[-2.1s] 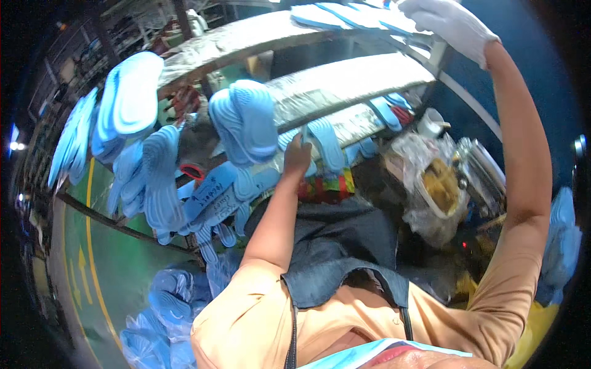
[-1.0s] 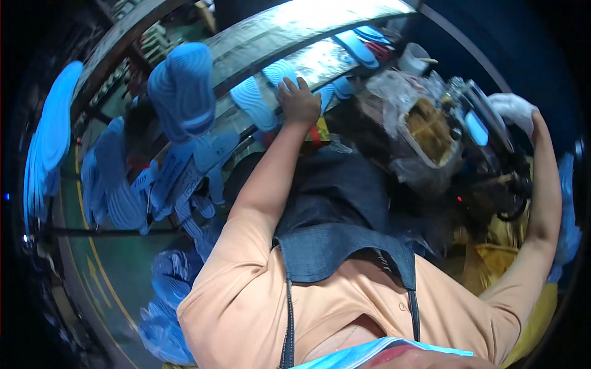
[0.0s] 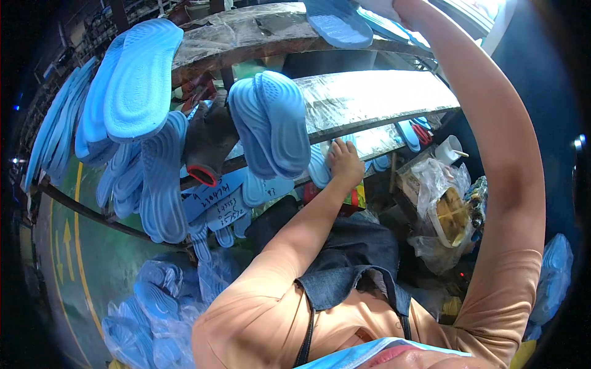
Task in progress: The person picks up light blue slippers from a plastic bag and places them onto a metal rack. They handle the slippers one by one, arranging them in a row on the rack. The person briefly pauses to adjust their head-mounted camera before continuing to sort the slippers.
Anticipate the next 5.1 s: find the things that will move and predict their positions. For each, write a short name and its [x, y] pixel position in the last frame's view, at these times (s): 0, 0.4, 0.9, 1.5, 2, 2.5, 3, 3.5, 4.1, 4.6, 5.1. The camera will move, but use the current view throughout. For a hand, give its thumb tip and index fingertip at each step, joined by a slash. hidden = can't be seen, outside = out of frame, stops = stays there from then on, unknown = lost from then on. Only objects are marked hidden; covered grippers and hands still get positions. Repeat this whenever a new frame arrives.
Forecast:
light blue insole: [346, 141] [351, 144] [473, 238] [485, 220] [508, 186] [395, 18] [276, 26] [266, 21] stops
light blue insole: [318, 166] [318, 166] [318, 166] [318, 166] [315, 145] [323, 145] [332, 145] [340, 146] [489, 253] [489, 224] [511, 183]
left hand: [359, 162]/[345, 141] [358, 159]/[351, 142] [440, 218]/[458, 203] [413, 204]/[408, 194] [320, 158]/[307, 145] [319, 158]/[310, 148] [320, 162]/[313, 149] [315, 158]/[315, 143] [464, 230]/[479, 227] [436, 201]/[447, 192] [301, 80]/[318, 56]
right hand: outside [424, 10]/[418, 9] [535, 169]/[533, 158] [505, 194]/[500, 190] [512, 183]/[510, 176] outside [304, 9]/outside [462, 135]/[453, 116] [535, 203]/[535, 192] [501, 195]/[496, 191] [520, 179]/[516, 175]

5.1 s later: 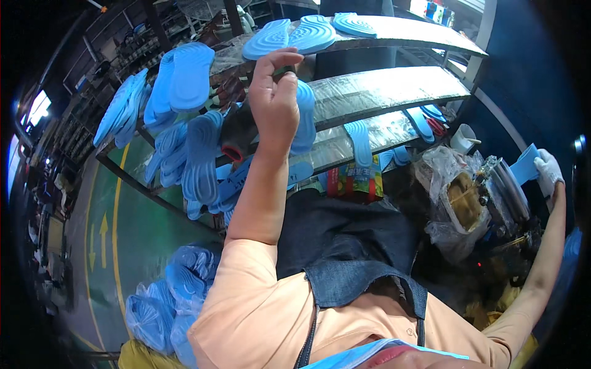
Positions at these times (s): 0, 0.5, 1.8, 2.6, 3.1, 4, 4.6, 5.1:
light blue insole: [525, 164] [535, 147] [477, 36] [468, 49] [466, 46] [461, 41] stops
light blue insole: [359, 143] [359, 143] [370, 146] [369, 136] [470, 212] [503, 191] [477, 38] [471, 52]
left hand: [290, 77]/[299, 59] [297, 77]/[296, 53] [373, 158]/[357, 141] [362, 155]/[360, 137] [447, 208]/[469, 190] [411, 190]/[416, 189] [403, 192]/[408, 192] [405, 191]/[410, 192]
right hand: [536, 161]/[532, 157] [552, 145]/[547, 138] [477, 25]/[477, 37] [489, 59]/[490, 50] [541, 170]/[543, 157] [513, 182]/[509, 175] [491, 33]/[487, 41] [436, 36]/[448, 32]

